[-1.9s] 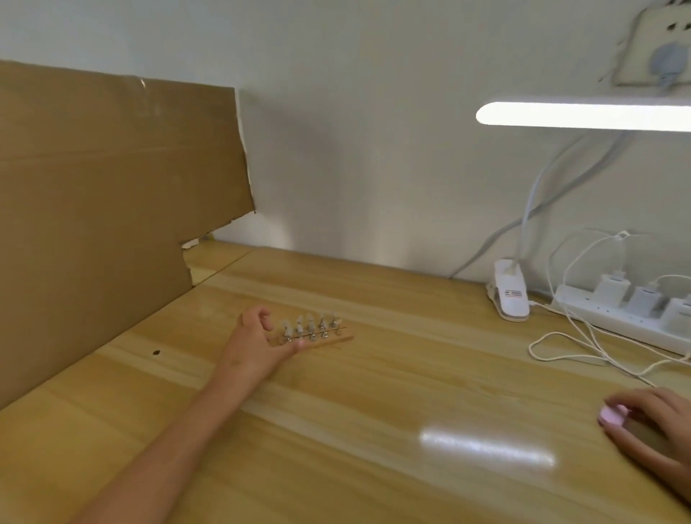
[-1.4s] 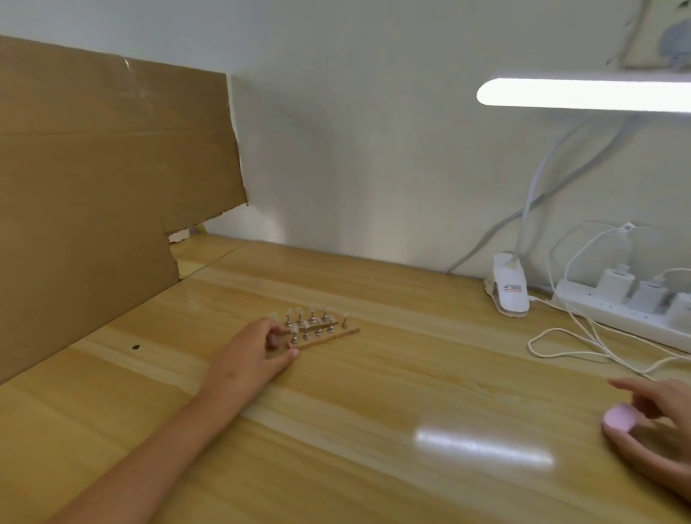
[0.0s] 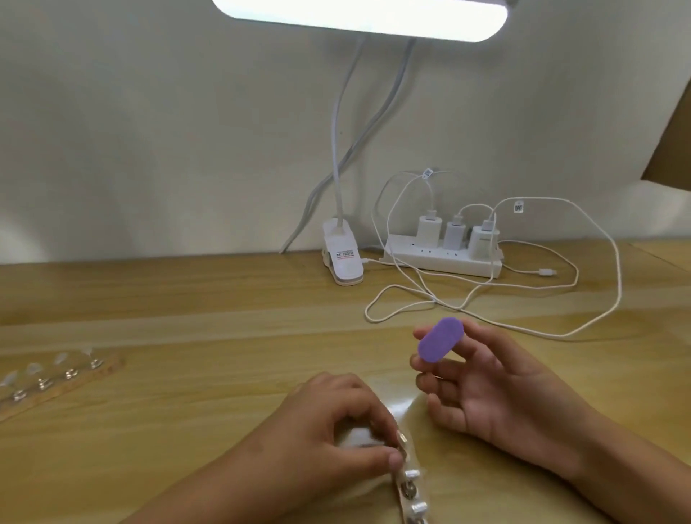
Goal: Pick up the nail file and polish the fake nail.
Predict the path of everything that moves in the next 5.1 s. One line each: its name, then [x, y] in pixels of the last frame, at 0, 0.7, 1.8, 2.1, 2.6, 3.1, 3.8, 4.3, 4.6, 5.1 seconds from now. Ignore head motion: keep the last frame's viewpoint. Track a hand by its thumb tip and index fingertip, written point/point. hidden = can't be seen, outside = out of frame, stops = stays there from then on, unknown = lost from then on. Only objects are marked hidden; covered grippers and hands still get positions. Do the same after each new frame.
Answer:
pink and purple oval nail buffer: [441, 339] [423, 369] [405, 403] [403, 399] [403, 404] [401, 407] [404, 406] [406, 406] [402, 396] [403, 393]
clear fake nail on metal peg: [403, 443] [400, 412] [387, 418] [387, 418] [387, 420] hidden hidden hidden [385, 419] [384, 413]
left hand: [410, 463]/[409, 436] [408, 428]/[416, 413] [399, 411]/[412, 413] [397, 413]/[408, 418] [398, 412]/[409, 418] [400, 415]/[409, 421] [399, 415]/[408, 424] [398, 413]/[406, 424] [395, 411]/[401, 425] [392, 407]/[398, 420]
right hand: [463, 328]/[407, 333] [424, 399]/[428, 362] [412, 409]/[388, 378] [408, 406]/[388, 386] [408, 411]/[385, 383] [406, 419]/[385, 386] [409, 411]/[387, 381] [411, 408]/[391, 382] stops

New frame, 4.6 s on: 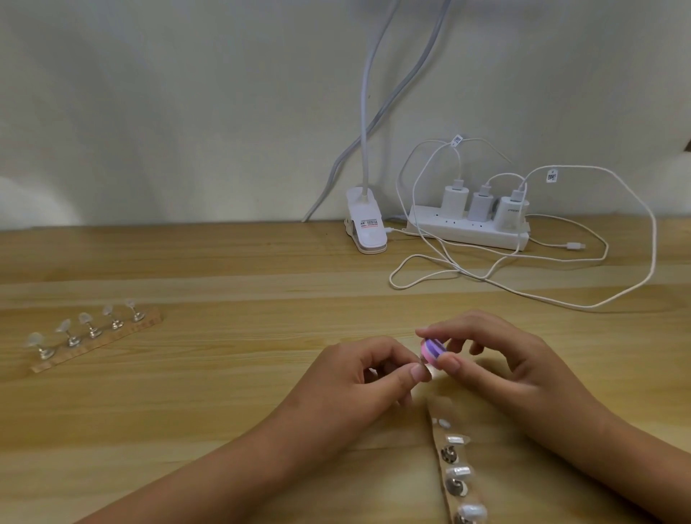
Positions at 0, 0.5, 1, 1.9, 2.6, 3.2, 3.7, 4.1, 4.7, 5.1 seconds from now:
left hand: [425, 367]/[430, 379] [421, 363]/[427, 375] [423, 366]/[427, 377] [426, 368]/[421, 383] [423, 368]/[422, 384] [422, 365]/[418, 380] [420, 364]/[418, 379] [423, 364]/[417, 377] [426, 363]/[425, 371] [432, 367]/[415, 360]
right hand: [443, 361]/[420, 337] [446, 359]/[420, 337] [443, 358]/[419, 339] [442, 371]/[416, 338] [434, 361]/[416, 334] [438, 355]/[417, 335] [438, 360]/[417, 338] [437, 364]/[420, 344] [452, 356]/[423, 335] [460, 345]/[435, 341]

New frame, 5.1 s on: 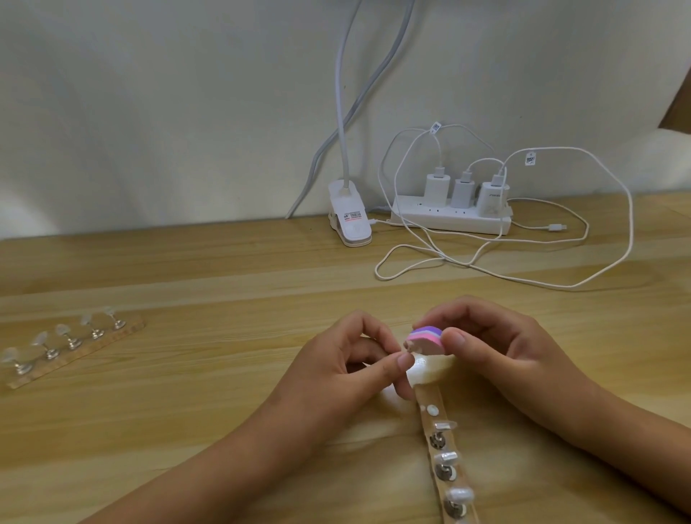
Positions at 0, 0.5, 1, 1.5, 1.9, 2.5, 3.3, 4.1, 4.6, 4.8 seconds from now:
left hand: [416, 355]/[400, 349] [418, 355]/[391, 352] [422, 356]/[386, 350] [418, 362]/[383, 357] [420, 363]/[384, 360] [415, 359]/[382, 359] [414, 355]/[401, 346] [412, 359]/[409, 351] stops
right hand: [442, 331]/[418, 329] [434, 330]/[418, 336] [432, 327]/[406, 327] [430, 327]/[400, 332] [432, 327]/[404, 331] [436, 331]/[403, 340] [435, 325]/[405, 334] [438, 329]/[405, 335] [436, 331]/[407, 330] [437, 339]/[409, 325]

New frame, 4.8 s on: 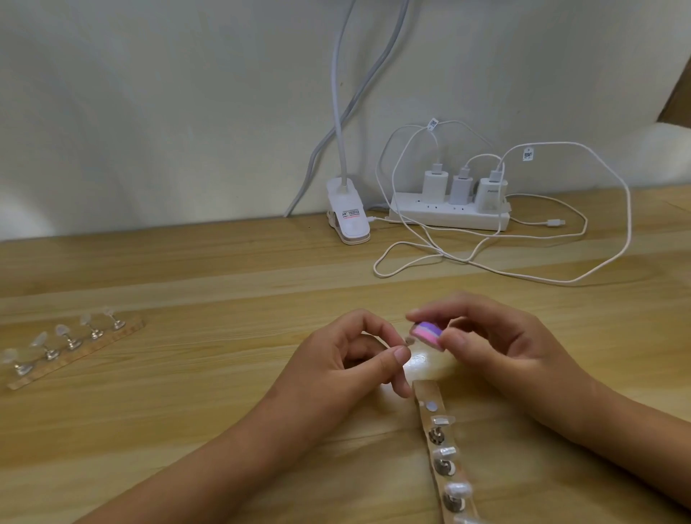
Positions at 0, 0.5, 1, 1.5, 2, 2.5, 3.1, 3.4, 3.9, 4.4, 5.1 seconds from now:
pink and purple oval nail buffer: [429, 335] [437, 325] [417, 337] [434, 313] [433, 315] [428, 329] [427, 334] [421, 341] [423, 332] [426, 328] [426, 338]
clear fake nail on metal peg: [409, 342] [406, 338] [409, 341] [404, 329] [409, 335] [410, 338] [410, 340] [409, 341] [408, 337] [409, 341] [414, 346]
left hand: [412, 353]/[406, 349] [408, 347]/[403, 345] [411, 350]/[404, 345] [395, 340]/[416, 330] [402, 346]/[413, 342] [412, 350]/[404, 344] [409, 350]/[402, 349] [409, 351]/[402, 349] [406, 347]/[398, 345] [412, 353]/[401, 350] [413, 356]/[402, 357]
right hand: [435, 335]/[407, 322] [445, 323]/[414, 312] [418, 336]/[396, 331] [460, 306]/[438, 290] [458, 310]/[423, 277] [447, 323]/[416, 326] [428, 324]/[423, 329] [433, 328]/[421, 332] [433, 338]/[417, 321] [431, 326]/[428, 321] [433, 335]/[416, 323]

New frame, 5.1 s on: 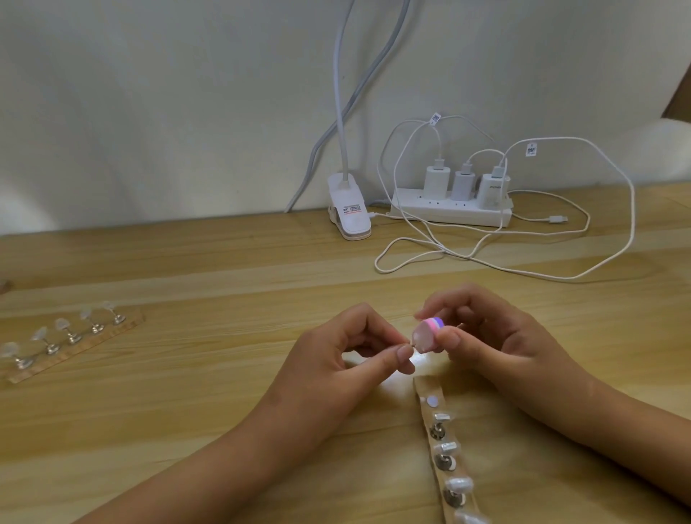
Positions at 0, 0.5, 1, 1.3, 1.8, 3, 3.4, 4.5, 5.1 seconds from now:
pink and purple oval nail buffer: [428, 334] [428, 341] [425, 341] [428, 336] [429, 355] [443, 295] [444, 292] [458, 275] [424, 323]
clear fake nail on metal peg: [416, 341] [418, 348] [414, 341] [415, 340] [414, 334] [427, 369] [440, 391] [430, 386] [430, 386]
clear fake nail on metal peg: [439, 426] [439, 426] [439, 426] [439, 426] [439, 426] [439, 426] [439, 426] [385, 321] [406, 335]
left hand: [414, 352]/[404, 352] [417, 357]/[406, 359] [413, 350]/[403, 349] [416, 350]/[404, 349] [415, 348]/[406, 346] [428, 379]/[434, 369] [443, 398]/[451, 380] [406, 340]/[389, 339] [406, 346]/[421, 347]
right hand: [435, 331]/[418, 319] [434, 335]/[424, 337] [423, 337]/[420, 335] [433, 335]/[423, 331] [417, 351]/[424, 346] [467, 285]/[426, 275] [471, 283]/[444, 282] [479, 276]/[447, 260] [432, 342]/[421, 290]

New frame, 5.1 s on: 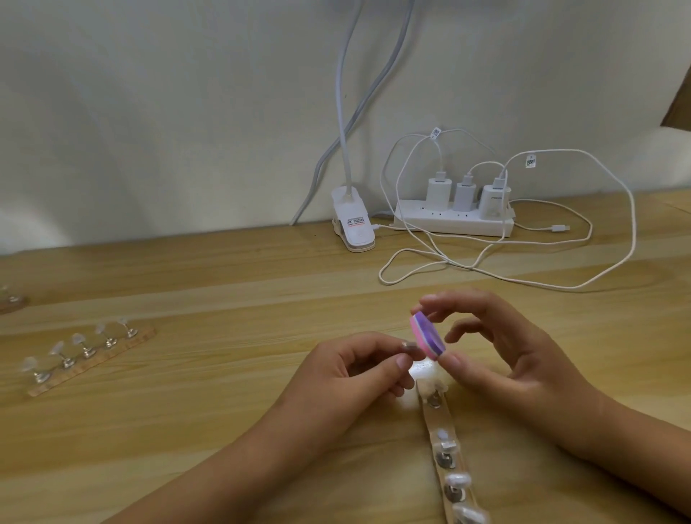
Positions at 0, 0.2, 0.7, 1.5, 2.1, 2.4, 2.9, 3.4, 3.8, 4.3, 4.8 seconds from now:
pink and purple oval nail buffer: [428, 335] [426, 340] [427, 345] [428, 352] [432, 355] [424, 346] [430, 345] [437, 331] [434, 346] [427, 356] [433, 333]
clear fake nail on metal peg: [410, 348] [415, 357] [418, 365] [421, 365] [419, 363] [417, 357] [412, 353] [411, 346] [411, 349] [411, 359] [415, 354]
left hand: [410, 358]/[425, 359] [416, 367]/[431, 362] [417, 372]/[434, 370] [419, 372]/[433, 373] [416, 370]/[431, 373] [411, 367]/[426, 371] [410, 362]/[427, 368] [412, 358]/[422, 360] [413, 364]/[419, 364] [416, 368]/[416, 371] [420, 371]/[416, 372]
right hand: [435, 354]/[424, 303] [437, 353]/[419, 321] [439, 364]/[423, 329] [442, 363]/[416, 341] [439, 364]/[417, 340] [432, 363]/[419, 336] [440, 362]/[417, 333] [439, 357]/[431, 311] [430, 366]/[425, 328] [427, 370]/[419, 335] [425, 348]/[424, 318]

